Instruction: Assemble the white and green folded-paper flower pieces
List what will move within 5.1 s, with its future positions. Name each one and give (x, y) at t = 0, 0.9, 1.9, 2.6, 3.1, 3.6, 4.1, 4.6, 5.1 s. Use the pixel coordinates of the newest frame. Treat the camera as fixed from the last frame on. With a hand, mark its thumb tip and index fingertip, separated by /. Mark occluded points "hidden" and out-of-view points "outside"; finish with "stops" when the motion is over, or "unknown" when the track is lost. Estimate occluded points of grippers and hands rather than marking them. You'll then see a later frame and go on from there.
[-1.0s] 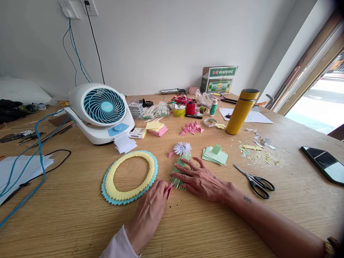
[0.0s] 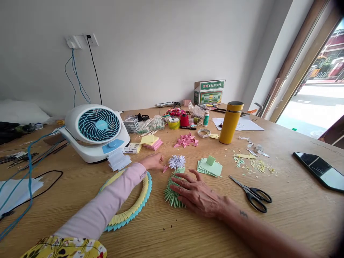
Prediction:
white folded-paper flower: (177, 162) (177, 162) (172, 156) (168, 149) (167, 149) (166, 148) (167, 148) (165, 163) (161, 166)
small pink folded-paper unit: (166, 168) (185, 151) stops
left hand: (168, 157)/(165, 155) (168, 154)/(173, 148) (174, 160)/(171, 152) (170, 152)/(169, 142) (168, 151)/(171, 139) (168, 152)/(170, 138) (168, 152)/(169, 139) (168, 162)/(165, 155) (172, 172)/(173, 173)
right hand: (179, 198)/(169, 190) (186, 181)/(177, 175) (177, 154)/(176, 148) (176, 143)/(174, 140) (176, 143)/(173, 140) (176, 142)/(174, 140) (176, 143)/(173, 140) (189, 163)/(186, 161) (190, 186)/(186, 181)

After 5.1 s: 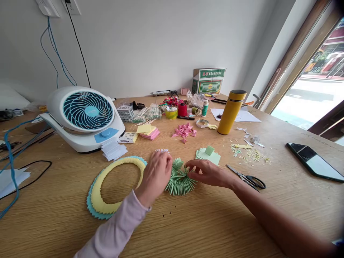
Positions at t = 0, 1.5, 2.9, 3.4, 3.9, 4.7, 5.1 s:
left hand: (170, 161)/(171, 162) (181, 179)/(184, 178) (172, 173)/(171, 170) (174, 172)/(172, 165) (174, 171)/(171, 167) (170, 171)/(166, 162) (170, 174)/(167, 163)
right hand: (189, 174)/(185, 170) (191, 185)/(184, 174) (180, 166)/(171, 159) (182, 166)/(172, 161) (181, 172)/(171, 160) (179, 174)/(174, 161) (180, 175)/(174, 161)

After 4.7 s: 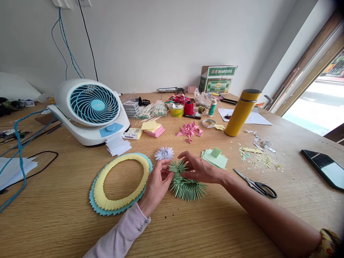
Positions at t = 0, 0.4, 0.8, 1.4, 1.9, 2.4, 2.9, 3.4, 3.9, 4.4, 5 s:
left hand: (174, 171)/(171, 162) (174, 175)/(171, 162) (175, 178)/(173, 163) (175, 179)/(172, 165) (176, 178)/(172, 165) (172, 176)/(171, 166) (172, 176)/(170, 166) (171, 175)/(170, 165) (171, 175)/(170, 165) (170, 176)/(170, 165) (170, 179)/(171, 166)
right hand: (183, 175)/(179, 161) (184, 176)/(178, 161) (184, 178)/(176, 157) (183, 178)/(175, 160) (183, 179)/(175, 160) (185, 179)/(173, 159) (184, 180)/(172, 160) (183, 179)/(171, 163) (184, 180)/(169, 163) (184, 182)/(169, 166) (183, 183)/(169, 164)

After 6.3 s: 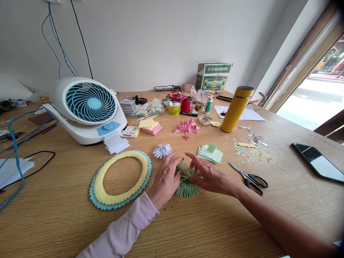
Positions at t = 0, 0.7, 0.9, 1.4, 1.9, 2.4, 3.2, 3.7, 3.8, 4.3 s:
left hand: (178, 168)/(183, 158) (179, 167)/(180, 159) (179, 167)/(178, 160) (180, 167)/(178, 162) (189, 186)/(179, 160) (193, 197)/(187, 161) (195, 191)/(186, 161) (185, 177)/(181, 161) (183, 178)/(181, 161) (183, 176)/(179, 161)
right hand: (191, 178)/(185, 154) (193, 174)/(185, 156) (196, 172)/(188, 155) (193, 171)/(189, 160) (190, 172)/(188, 165) (193, 173)/(191, 164) (194, 170)/(192, 167) (195, 175)/(189, 167) (195, 174)/(190, 166) (196, 173)/(192, 164)

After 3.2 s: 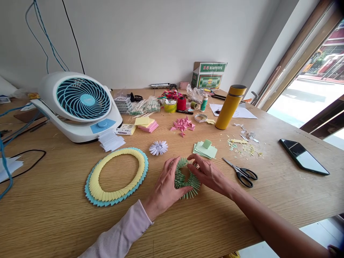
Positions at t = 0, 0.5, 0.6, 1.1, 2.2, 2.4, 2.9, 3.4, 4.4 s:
left hand: (190, 185)/(181, 157) (181, 173)/(177, 157) (179, 173)/(177, 157) (179, 172)/(175, 157) (191, 193)/(178, 161) (190, 191)/(177, 161) (176, 194)/(169, 179) (175, 191)/(175, 176) (174, 189)/(175, 174)
right hand: (189, 165)/(187, 162) (191, 169)/(185, 162) (191, 169)/(185, 162) (192, 168)/(187, 160) (190, 171)/(188, 161) (192, 164)/(188, 159) (183, 167)/(182, 168) (186, 176)/(180, 164) (186, 176)/(181, 165)

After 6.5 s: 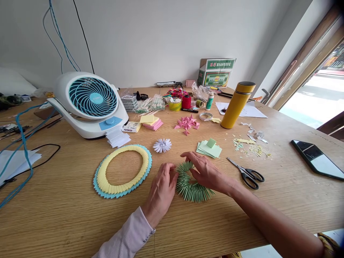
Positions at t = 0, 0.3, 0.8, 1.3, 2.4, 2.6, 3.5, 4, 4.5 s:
left hand: (174, 173)/(177, 167) (177, 171)/(187, 167) (179, 172)/(192, 171) (176, 172)/(192, 169) (179, 176)/(192, 168) (185, 189)/(189, 167) (189, 196)/(185, 168) (192, 195)/(186, 170) (193, 195)/(187, 169)
right hand: (195, 170)/(181, 158) (198, 171)/(180, 150) (198, 170)/(181, 141) (203, 165)/(194, 168) (193, 183)/(190, 182) (191, 182)/(189, 183) (195, 192)/(192, 185) (195, 191)/(191, 184) (203, 194)/(196, 174)

